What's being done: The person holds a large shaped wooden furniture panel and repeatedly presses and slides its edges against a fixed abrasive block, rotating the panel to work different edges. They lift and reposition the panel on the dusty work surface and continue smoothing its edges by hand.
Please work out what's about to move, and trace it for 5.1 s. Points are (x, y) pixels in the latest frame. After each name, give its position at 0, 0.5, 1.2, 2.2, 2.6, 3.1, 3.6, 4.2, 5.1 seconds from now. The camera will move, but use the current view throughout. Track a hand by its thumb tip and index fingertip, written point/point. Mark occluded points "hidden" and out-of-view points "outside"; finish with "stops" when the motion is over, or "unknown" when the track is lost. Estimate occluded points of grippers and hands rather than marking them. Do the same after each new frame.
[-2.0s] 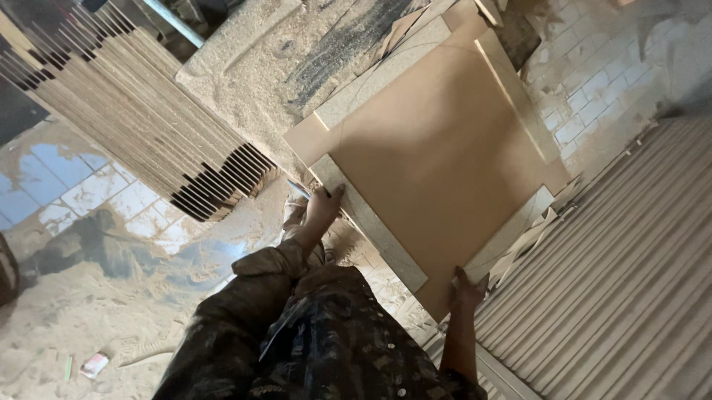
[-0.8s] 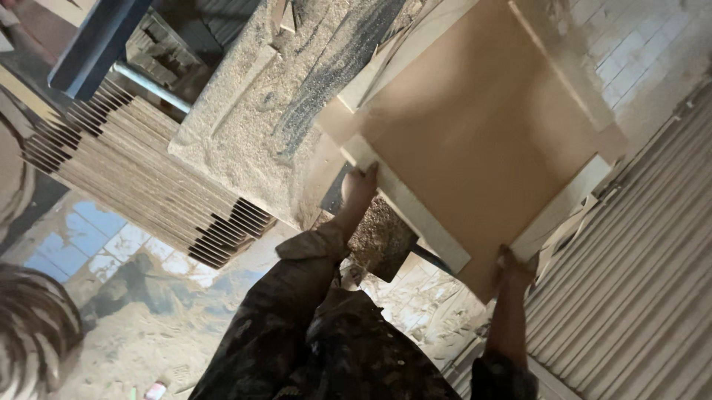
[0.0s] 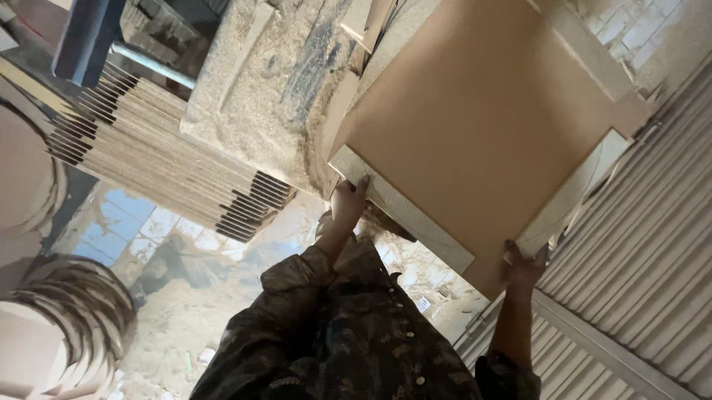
large brown wooden panel with pale edge strips: (487, 128) (482, 131) (476, 136) (472, 140) (490, 115) (496, 113) (473, 130) (474, 127) (482, 117)
left hand: (368, 176)/(366, 189) (366, 169)/(363, 184) (360, 152)/(358, 167) (368, 162)/(364, 172) (384, 108)/(378, 117) (385, 113)/(378, 129) (370, 129)/(366, 146) (365, 112)/(357, 130) (379, 118)/(370, 134)
right hand: (508, 241)/(536, 227) (508, 240)/(539, 232) (488, 247)/(520, 241) (472, 249)/(501, 243) (477, 219)/(507, 215) (478, 224)/(509, 220) (480, 241)/(488, 236) (490, 233)/(502, 223) (483, 224)/(490, 218)

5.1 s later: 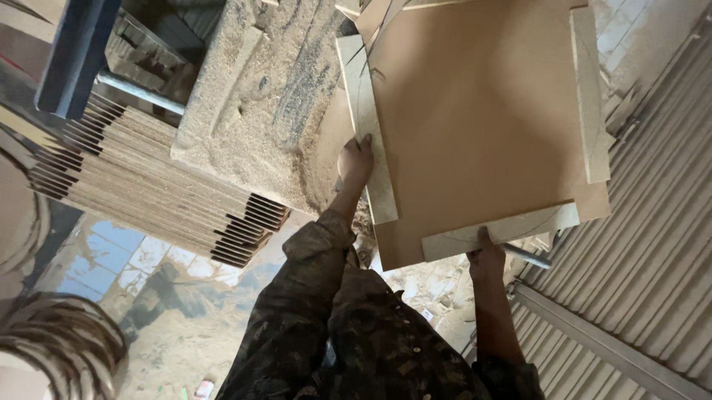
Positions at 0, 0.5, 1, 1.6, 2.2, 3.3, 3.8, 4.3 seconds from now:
large brown wooden panel with pale edge strips: (472, 119) (476, 126) (473, 132) (472, 129) (473, 137) (467, 138) (466, 141) (470, 136)
left hand: (370, 129)/(363, 145) (366, 141)/(360, 142) (361, 164)/(354, 173) (356, 162)/(350, 174) (352, 173)/(348, 174) (332, 134)/(328, 148) (335, 137)/(318, 126) (358, 190)/(361, 204)
right hand: (484, 225)/(490, 219) (497, 234)/(496, 227) (506, 237)/(504, 231) (500, 238)/(495, 233) (499, 245)/(497, 236) (460, 254)/(454, 250) (430, 262)/(431, 249) (436, 245)/(434, 240)

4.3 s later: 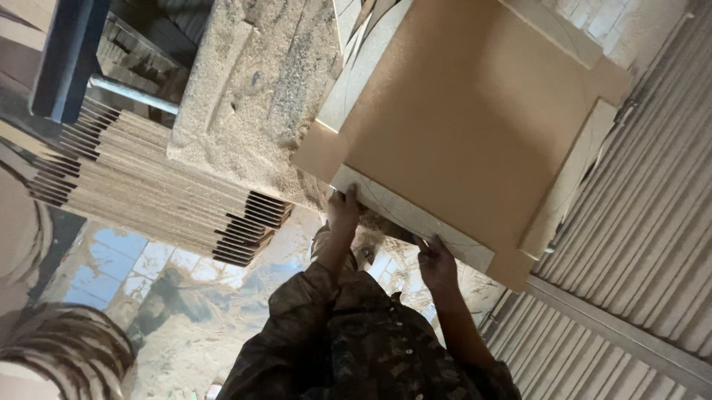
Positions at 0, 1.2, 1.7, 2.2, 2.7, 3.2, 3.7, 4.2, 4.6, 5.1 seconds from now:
large brown wooden panel with pale edge strips: (463, 124) (473, 126) (468, 132) (463, 132) (460, 131) (463, 127) (481, 95) (476, 129) (462, 130) (460, 121)
left hand: (354, 184)/(357, 198) (351, 178)/(353, 184) (349, 170)/(354, 182) (343, 167)/(347, 181) (336, 148)/(340, 164) (369, 174)/(365, 182) (378, 100)/(371, 116) (365, 160)/(360, 173) (356, 146)/(354, 162) (360, 111)/(350, 129)
right hand: (434, 235)/(433, 230) (556, 276)/(535, 257) (529, 228)/(523, 225) (519, 240)/(512, 236) (509, 246)/(504, 240) (495, 245)/(489, 239) (490, 211)/(483, 203) (499, 238)/(484, 238) (496, 233)/(491, 224) (481, 228)/(477, 222)

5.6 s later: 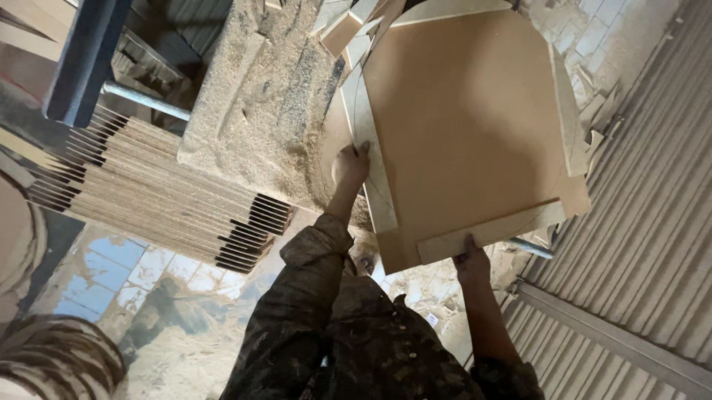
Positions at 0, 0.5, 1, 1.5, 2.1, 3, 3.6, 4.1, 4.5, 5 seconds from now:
large brown wooden panel with pale edge strips: (459, 128) (475, 108) (471, 132) (469, 127) (467, 127) (456, 135) (452, 138) (453, 131) (489, 62) (468, 124)
left hand: (370, 138)/(361, 153) (381, 99)/(371, 116) (360, 126)/(353, 136) (365, 145)/(355, 160) (358, 137)/(348, 149) (338, 131)/(325, 126) (368, 200)/(361, 208) (362, 182)/(357, 189) (398, 80)/(390, 103) (369, 171)/(365, 183)
right hand: (473, 229)/(469, 225) (476, 214)/(472, 211) (494, 238)/(491, 233) (481, 228)/(476, 224) (469, 239)/(467, 233) (457, 245)/(448, 238) (442, 241)/(437, 239) (436, 238)/(429, 231) (462, 149)/(459, 156) (554, 277)/(530, 255)

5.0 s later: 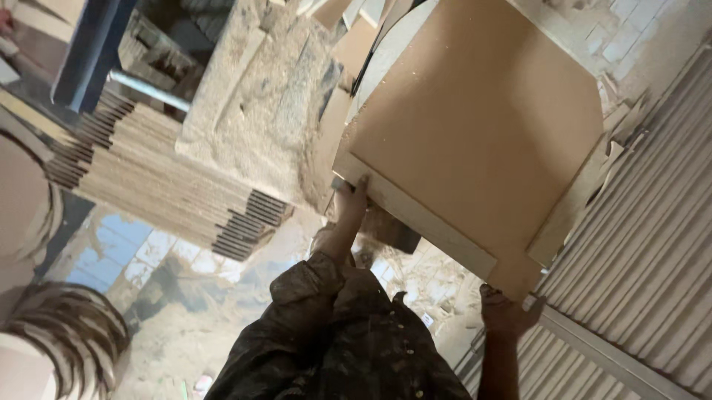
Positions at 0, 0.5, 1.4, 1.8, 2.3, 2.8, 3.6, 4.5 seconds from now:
large brown wooden panel with pale edge strips: (472, 131) (462, 140) (460, 143) (455, 138) (451, 141) (456, 139) (481, 97) (460, 145)
left hand: (367, 172)/(363, 183) (361, 188)/(361, 194) (358, 188)/(358, 198) (354, 168)/(353, 182) (346, 160)/(346, 176) (369, 171)/(361, 181) (392, 100)/(381, 119) (360, 154)/(354, 171)
right hand: (547, 293)/(525, 269) (530, 254)/(518, 251) (524, 263)/(512, 258) (506, 258)/(491, 254) (496, 268)/(483, 264) (472, 270)/(465, 262) (469, 227)/(474, 216) (475, 259)/(476, 251)

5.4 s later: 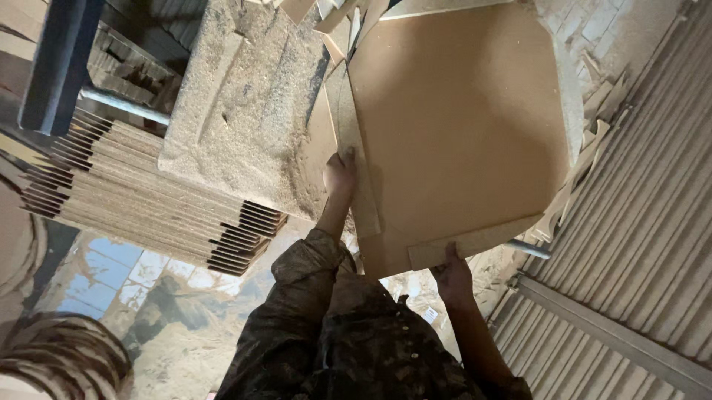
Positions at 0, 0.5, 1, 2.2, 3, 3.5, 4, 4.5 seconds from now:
large brown wooden panel with pale edge strips: (454, 131) (470, 96) (462, 129) (458, 125) (453, 120) (452, 123) (458, 128) (484, 74)
left hand: (353, 142)/(348, 153) (368, 95)/(362, 113) (351, 127)/(346, 144) (345, 155)/(337, 167) (316, 146)/(304, 151) (353, 227)/(353, 231) (353, 209)/(357, 216) (368, 134)/(369, 152)
right hand: (454, 242)/(444, 236) (463, 212)/(460, 210) (476, 240)/(465, 231) (445, 235)/(439, 228) (417, 224)/(410, 221) (408, 226)/(405, 228) (388, 234)/(388, 232) (405, 164)/(402, 166)

